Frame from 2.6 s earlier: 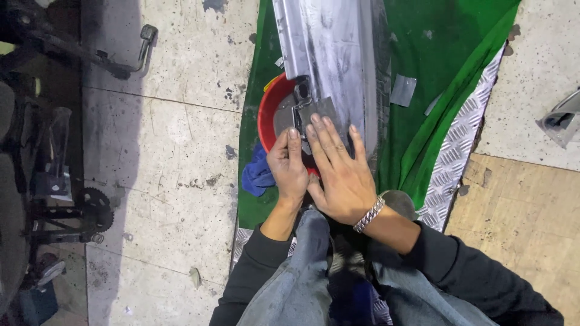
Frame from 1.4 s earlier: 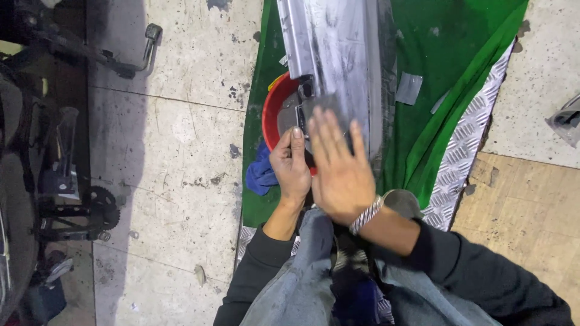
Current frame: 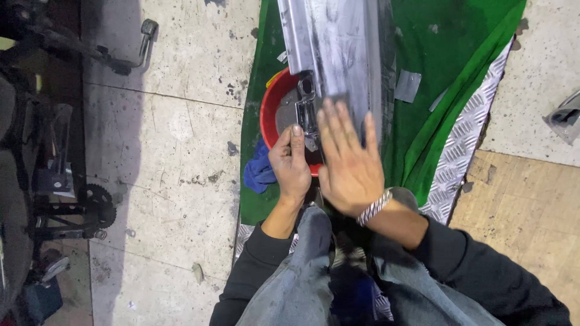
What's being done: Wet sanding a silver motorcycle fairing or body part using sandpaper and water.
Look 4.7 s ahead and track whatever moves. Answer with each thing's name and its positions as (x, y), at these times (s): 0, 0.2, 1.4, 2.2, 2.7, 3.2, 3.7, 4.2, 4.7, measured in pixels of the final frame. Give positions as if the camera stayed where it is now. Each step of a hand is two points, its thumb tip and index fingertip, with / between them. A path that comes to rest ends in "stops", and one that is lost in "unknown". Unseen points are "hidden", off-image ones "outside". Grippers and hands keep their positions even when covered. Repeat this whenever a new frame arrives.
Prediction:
dark gray sandpaper piece: (336, 110) (335, 119) (335, 96) (338, 112) (330, 65) (337, 100) (349, 155) (349, 146) (347, 55)
right hand: (326, 165)/(319, 110) (325, 169)/(317, 118) (324, 148)/(317, 98) (308, 163)/(321, 115) (300, 119)/(311, 69) (308, 144)/(319, 97) (325, 192)/(333, 153) (324, 187)/(331, 144) (319, 106)/(329, 55)

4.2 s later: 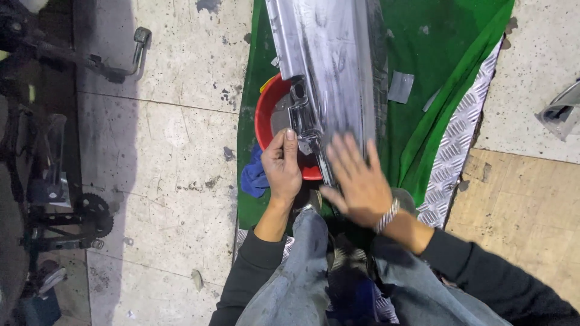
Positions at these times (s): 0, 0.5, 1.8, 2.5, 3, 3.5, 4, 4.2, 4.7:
dark gray sandpaper piece: (343, 148) (338, 58) (343, 41) (343, 36) (328, 98) (329, 101) (333, 118) (322, 72) (333, 120)
right hand: (319, 190)/(325, 147) (311, 109)/(320, 58) (320, 88)/(326, 40) (316, 85)/(331, 31) (301, 148)/(310, 99) (302, 146)/(312, 100) (305, 162)/(316, 117) (292, 121)/(303, 72) (312, 155)/(320, 126)

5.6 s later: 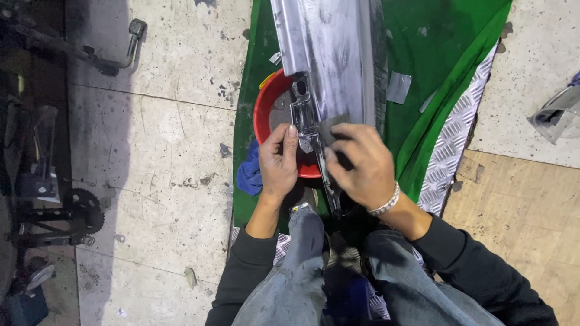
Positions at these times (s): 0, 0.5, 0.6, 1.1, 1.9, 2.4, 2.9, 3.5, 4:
dark gray sandpaper piece: (335, 129) (347, 125) (348, 125) (328, 117) (339, 126) (331, 126) (325, 93) (320, 80) (327, 116)
left hand: (292, 128)/(302, 140) (292, 129)/(301, 139) (291, 129)/(300, 139) (291, 128)/(302, 140) (293, 118)/(308, 135) stops
right hand: (328, 146)/(333, 148) (345, 132)/(344, 124) (343, 132)/(342, 124) (325, 123)/(324, 118) (325, 110)/(324, 109) (321, 117)/(318, 113) (318, 84)/(312, 81) (316, 82)/(311, 67) (322, 129)/(316, 112)

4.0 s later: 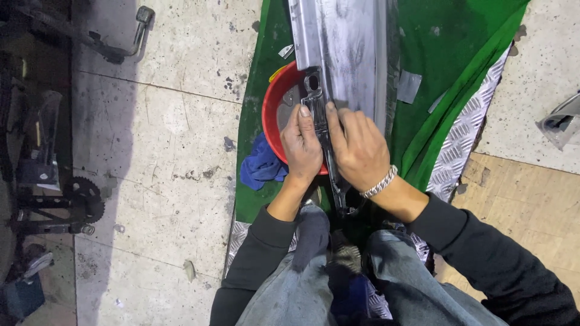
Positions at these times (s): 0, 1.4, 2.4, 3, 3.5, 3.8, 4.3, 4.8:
dark gray sandpaper piece: (339, 112) (353, 125) (352, 74) (354, 136) (351, 119) (350, 123) (350, 112) (352, 110)
right hand: (334, 125)/(328, 108) (325, 162)/(331, 121) (328, 111)/(325, 67) (334, 164)/(332, 129) (327, 153)/(327, 110) (324, 158)/(329, 117) (324, 144)/(328, 103) (327, 145)/(329, 98)

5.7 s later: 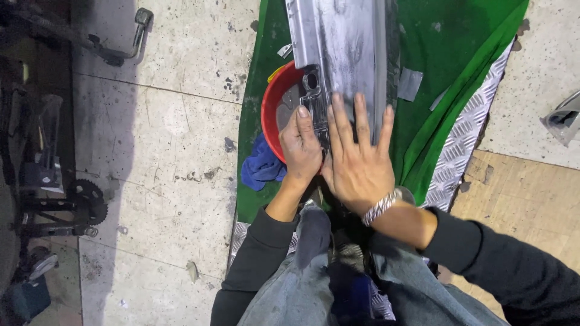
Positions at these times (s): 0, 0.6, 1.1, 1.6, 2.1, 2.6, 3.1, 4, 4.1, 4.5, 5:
dark gray sandpaper piece: (351, 118) (351, 70) (348, 67) (346, 58) (346, 55) (348, 55) (347, 50) (345, 47) (347, 79) (355, 135) (346, 52)
right hand: (330, 157)/(329, 107) (327, 119)/(322, 57) (329, 119)/(322, 60) (330, 103)/(321, 52) (311, 102)/(320, 49) (317, 97)/(321, 46) (323, 91)/(319, 40) (340, 93)/(318, 42) (336, 119)/(323, 73) (354, 164)/(333, 132) (340, 92)/(321, 54)

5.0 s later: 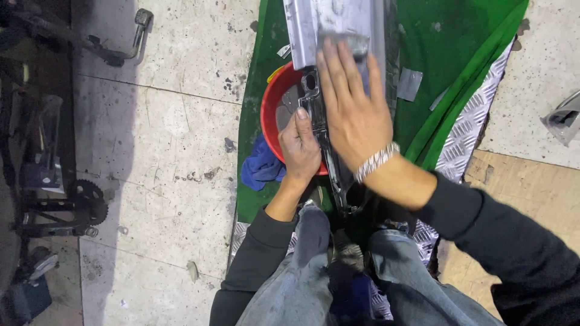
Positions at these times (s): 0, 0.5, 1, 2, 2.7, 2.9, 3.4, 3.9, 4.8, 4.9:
dark gray sandpaper piece: (344, 52) (338, 124) (342, 126) (332, 85) (328, 67) (336, 111) (326, 46) (330, 55) (334, 71) (332, 68)
right hand: (339, 92)/(320, 54) (344, 143)/(339, 113) (336, 131)/(337, 110) (328, 74)/(331, 77) (321, 59)/(327, 61) (327, 102)/(333, 104) (322, 40)/(329, 49) (323, 46)/(328, 58) (328, 69)/(334, 72) (328, 64)/(334, 70)

